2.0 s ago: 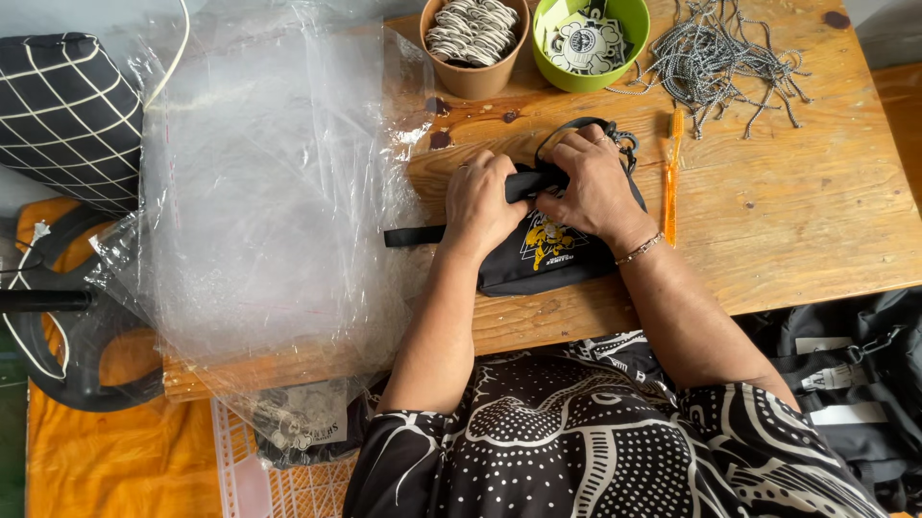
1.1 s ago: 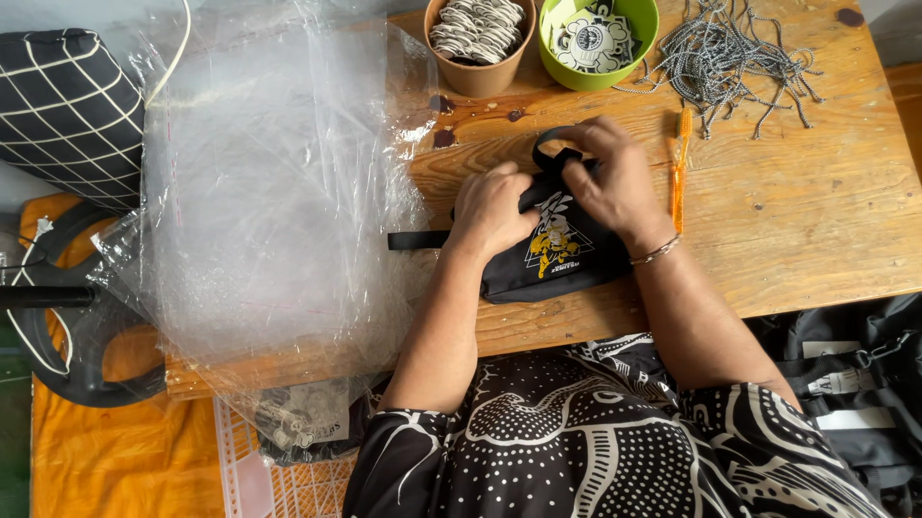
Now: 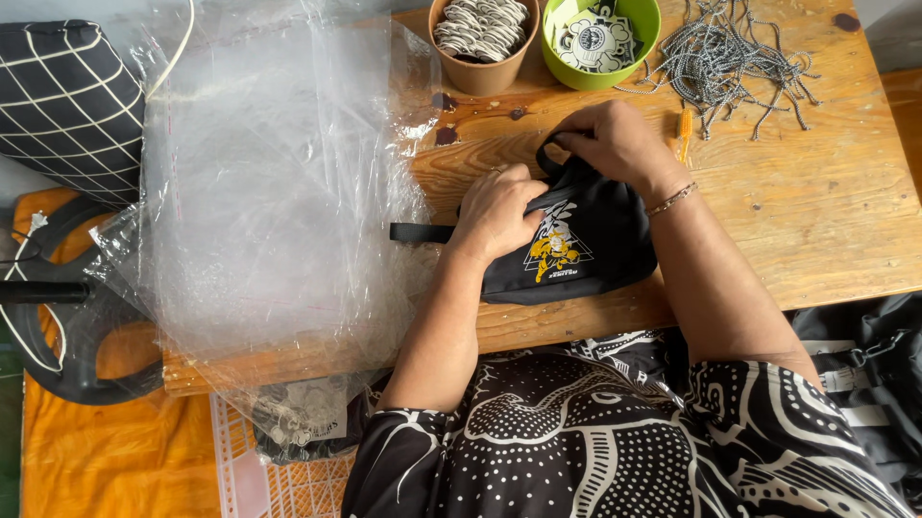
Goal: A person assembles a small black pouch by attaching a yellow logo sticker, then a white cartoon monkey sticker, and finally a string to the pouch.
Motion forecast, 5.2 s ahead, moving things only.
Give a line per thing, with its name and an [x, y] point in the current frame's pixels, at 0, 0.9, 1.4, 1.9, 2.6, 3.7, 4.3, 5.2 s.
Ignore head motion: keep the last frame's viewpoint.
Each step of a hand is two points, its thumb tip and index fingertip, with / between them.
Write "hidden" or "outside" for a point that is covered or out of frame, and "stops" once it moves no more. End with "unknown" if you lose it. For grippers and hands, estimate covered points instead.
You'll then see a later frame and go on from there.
left hand: [541, 213]/[543, 198] [541, 194]/[527, 175] [530, 185]/[519, 167] [528, 174]/[504, 183] [528, 181]/[506, 181] [526, 170]/[504, 180] [520, 170]/[501, 160] [515, 166]/[501, 135]
right hand: [559, 142]/[551, 136] [558, 204]/[556, 165] [539, 183]/[563, 175] [534, 174]/[553, 177] [544, 186]/[557, 193] [534, 185]/[566, 181] [549, 156]/[576, 164] [548, 140]/[573, 152]

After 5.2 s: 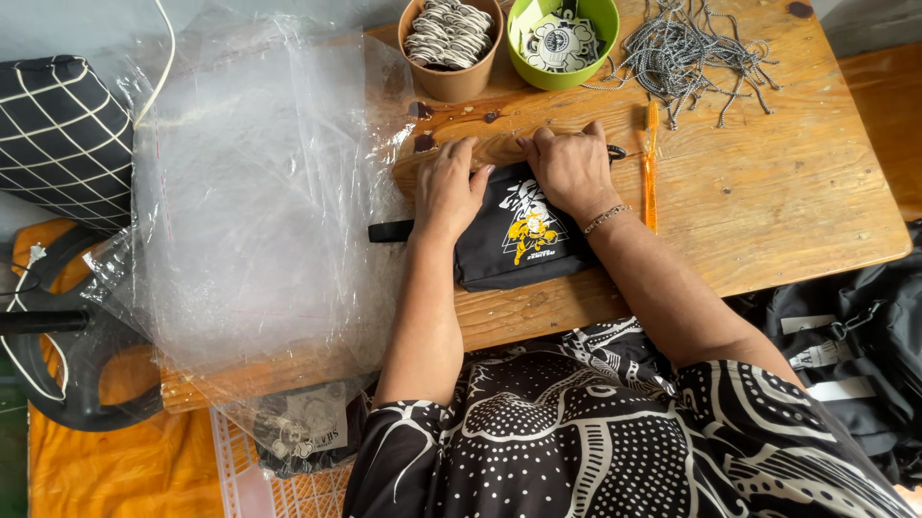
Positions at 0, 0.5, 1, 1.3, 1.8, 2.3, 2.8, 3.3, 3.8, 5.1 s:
left hand: [490, 167]/[475, 138] [526, 186]/[518, 160] [555, 194]/[519, 149] [560, 197]/[519, 151] [566, 207]/[521, 150] [568, 203]/[516, 149] [566, 196]/[516, 145] [531, 192]/[508, 140] [553, 188]/[508, 140] [535, 192]/[509, 142]
right hand: [521, 140]/[546, 150] [524, 137]/[545, 145] [527, 146]/[549, 133] [538, 144]/[546, 128] [533, 145]/[543, 136] [535, 141]/[542, 136] [546, 141]/[560, 138] [504, 192]/[530, 145] [545, 145]/[545, 126] [496, 202]/[504, 148]

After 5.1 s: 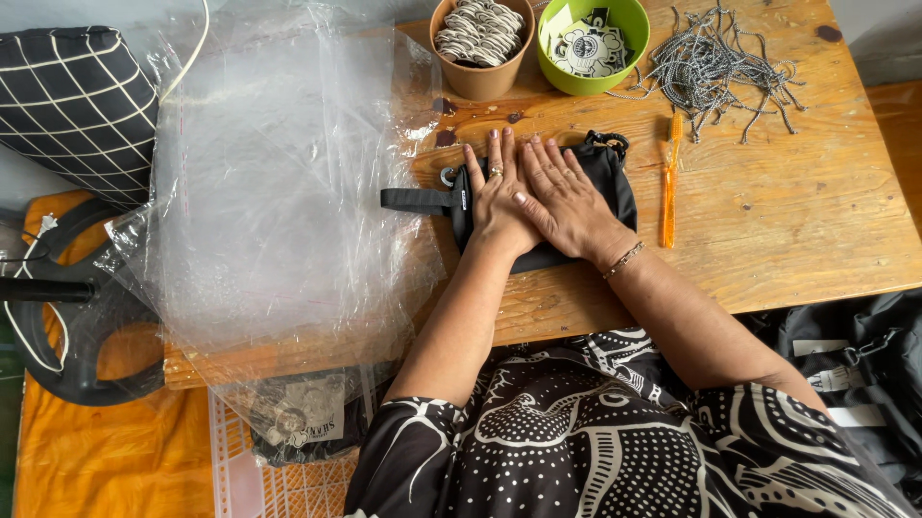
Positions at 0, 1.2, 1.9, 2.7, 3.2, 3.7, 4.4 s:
left hand: [553, 196]/[530, 144] [533, 160]/[530, 144] [539, 164]/[512, 123] [550, 167]/[517, 127] [573, 186]/[522, 132] [572, 185]/[511, 136] [573, 181]/[509, 130]
right hand: [514, 202]/[525, 149] [523, 210]/[524, 182] [532, 163]/[543, 146] [520, 167]/[533, 150] [531, 148]/[542, 141] [522, 153]/[532, 143] [524, 148]/[538, 151]

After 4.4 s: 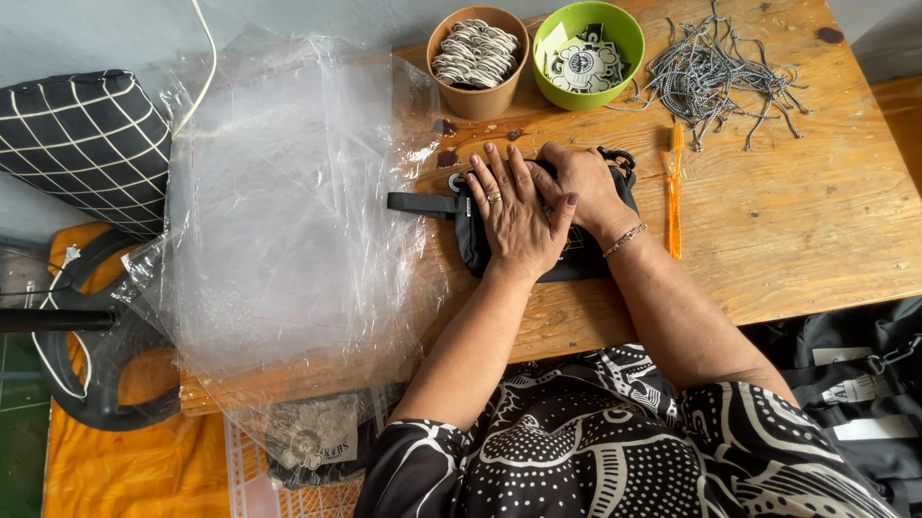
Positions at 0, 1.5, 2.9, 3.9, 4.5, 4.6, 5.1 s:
left hand: [576, 196]/[510, 149] [550, 184]/[516, 161] [506, 184]/[477, 154] [537, 210]/[526, 163] [538, 206]/[523, 160] [539, 204]/[522, 158] [518, 192]/[493, 158]
right hand: [526, 165]/[541, 167] [551, 149]/[545, 141] [523, 205]/[539, 158] [493, 225]/[494, 170] [494, 224]/[505, 166] [511, 206]/[517, 158] [519, 195]/[535, 149]

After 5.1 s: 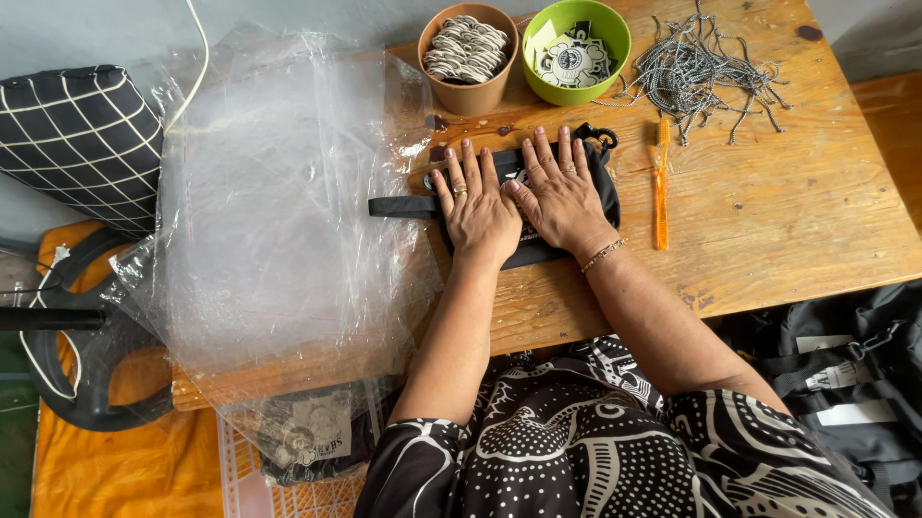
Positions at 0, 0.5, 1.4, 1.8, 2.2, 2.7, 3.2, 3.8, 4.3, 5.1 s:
left hand: [508, 185]/[483, 152] [527, 199]/[513, 157] [529, 195]/[512, 156] [533, 196]/[514, 156] [538, 196]/[518, 154] [518, 188]/[493, 154] [517, 186]/[494, 156] [527, 193]/[508, 153] stops
right hand: [509, 187]/[525, 143] [514, 181]/[530, 142] [511, 184]/[531, 144] [504, 201]/[514, 154] [495, 210]/[508, 153] [513, 189]/[524, 145] [513, 188]/[524, 147] [504, 200]/[519, 148] [493, 210]/[506, 159] [515, 186]/[551, 126]

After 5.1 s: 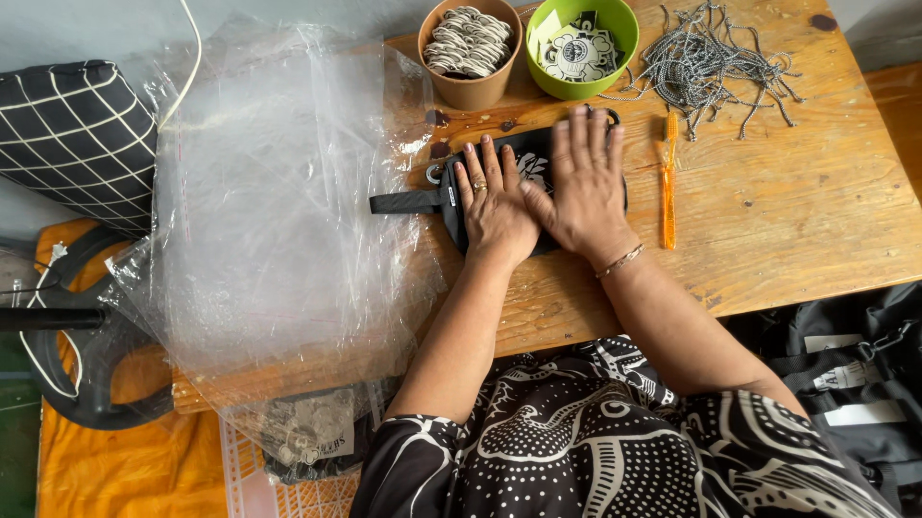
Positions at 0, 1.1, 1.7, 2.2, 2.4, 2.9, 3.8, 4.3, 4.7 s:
small black pouch with yellow and white print: [534, 191] [538, 201] [556, 191] [559, 188] [559, 188] [552, 181] [541, 167] stops
left hand: [532, 188]/[506, 149] [539, 196]/[514, 159] [483, 162]/[441, 147] [478, 151]/[485, 154] [515, 160]/[501, 160] [477, 151]/[490, 151] [485, 175]/[487, 145] [515, 172]/[498, 136] [450, 145]/[485, 127]
right hand: [519, 184]/[557, 122] [539, 170]/[527, 125] [589, 146]/[576, 136] [601, 143]/[592, 140] [601, 144]/[591, 142] [605, 144]/[599, 139] [588, 143]/[591, 134] stops

